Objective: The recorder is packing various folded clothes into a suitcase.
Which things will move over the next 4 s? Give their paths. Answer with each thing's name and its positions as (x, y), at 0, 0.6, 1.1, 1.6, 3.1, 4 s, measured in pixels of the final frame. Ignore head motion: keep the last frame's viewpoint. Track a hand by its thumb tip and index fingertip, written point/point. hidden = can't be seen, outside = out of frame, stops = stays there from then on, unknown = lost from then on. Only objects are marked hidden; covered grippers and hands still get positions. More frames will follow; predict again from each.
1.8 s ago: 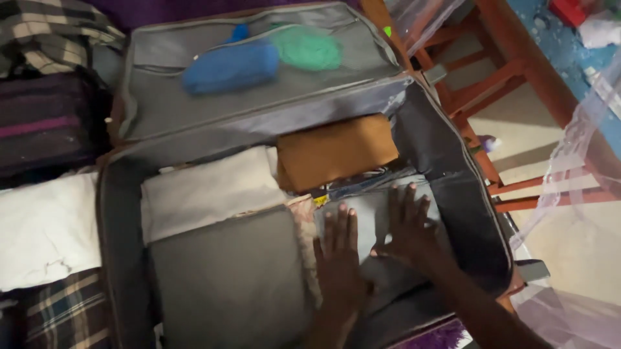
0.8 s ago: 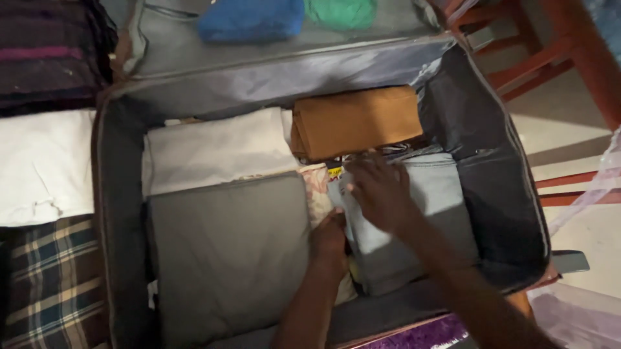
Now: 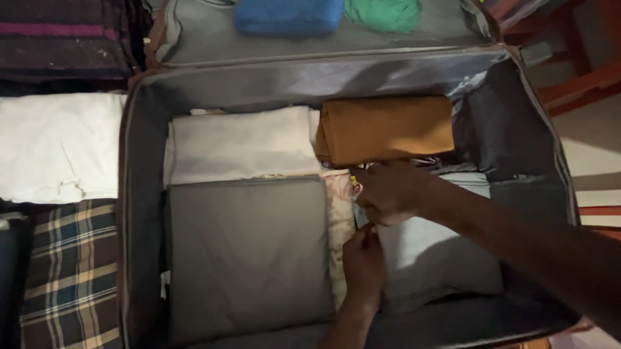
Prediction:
left hand: (370, 230)/(378, 227) (374, 234)/(381, 228) (368, 224)/(364, 221) (349, 214)/(355, 220) (365, 198)/(364, 187) (370, 181)/(375, 172)
right hand: (371, 214)/(371, 210) (369, 207)/(358, 190) (369, 216)/(366, 211) (365, 199)/(364, 198) (376, 184)/(378, 186) (382, 186)/(380, 183)

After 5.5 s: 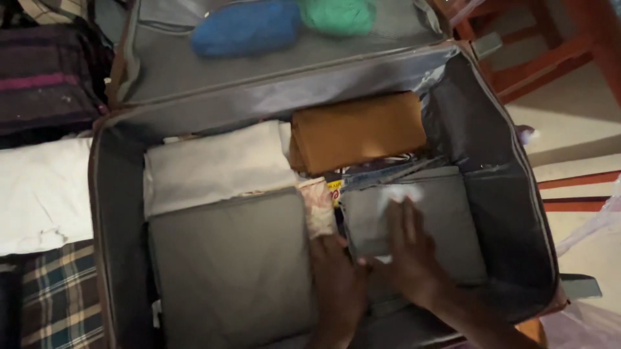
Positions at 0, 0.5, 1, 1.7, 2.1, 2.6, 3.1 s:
left hand: (362, 258)/(339, 248) (417, 198)/(432, 172) (414, 204)/(436, 170) (382, 239)/(392, 208) outside/(301, 345) outside outside
right hand: (364, 257)/(392, 194) (372, 263)/(425, 210) (367, 252)/(434, 206) (386, 263)/(433, 223) (317, 318)/(322, 298) outside outside

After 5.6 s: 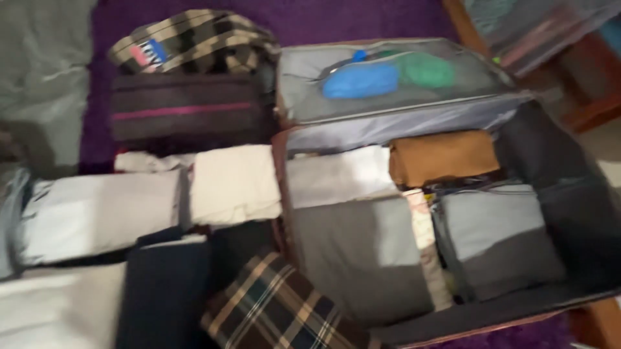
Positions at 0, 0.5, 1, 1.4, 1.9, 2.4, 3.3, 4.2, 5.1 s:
folded brown plaid garment: hidden hidden (414, 204) (367, 156) (352, 156) stops

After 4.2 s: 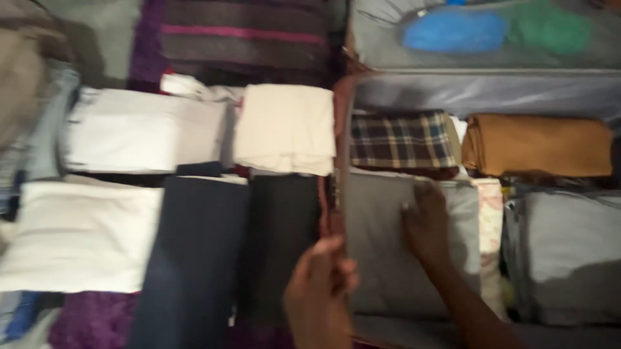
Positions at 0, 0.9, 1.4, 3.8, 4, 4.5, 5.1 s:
folded navy garment: (192, 260) (192, 260) (185, 265) (461, 244) (505, 223) (557, 141) (558, 133)
left hand: (315, 236)/(339, 246) (181, 300)/(139, 281) (167, 295)/(135, 283) (360, 239)/(349, 228) (376, 232)/(365, 222) (543, 116)/(512, 121) (542, 126)/(501, 113)
right hand: (407, 203)/(419, 185) (214, 298)/(235, 300) (179, 298)/(225, 288) (555, 260)/(535, 253) outside outside/(618, 145) outside

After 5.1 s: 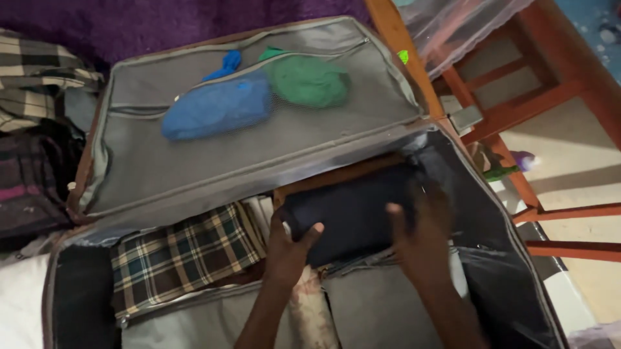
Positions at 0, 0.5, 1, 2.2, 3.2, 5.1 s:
folded navy garment: (351, 213) (368, 205) stops
left hand: (321, 224)/(289, 204) (324, 215)/(306, 190) (341, 193)/(329, 172) (291, 271)/(267, 237) outside unknown
right hand: (390, 207)/(414, 183) (352, 183)/(380, 160) (354, 174)/(378, 153) (346, 202)/(367, 186) outside unknown

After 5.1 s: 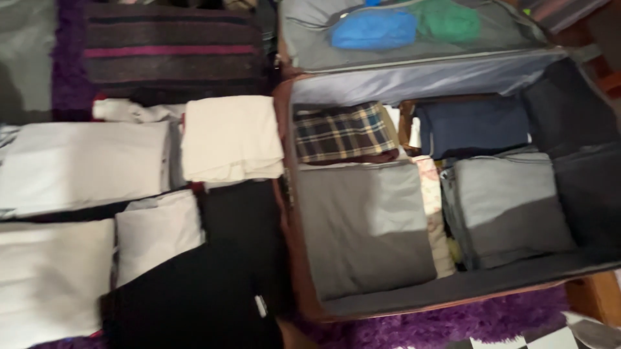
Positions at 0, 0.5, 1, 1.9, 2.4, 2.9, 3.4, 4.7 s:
folded black garment: hidden hidden (396, 246) (423, 129) (387, 121) (376, 118) stops

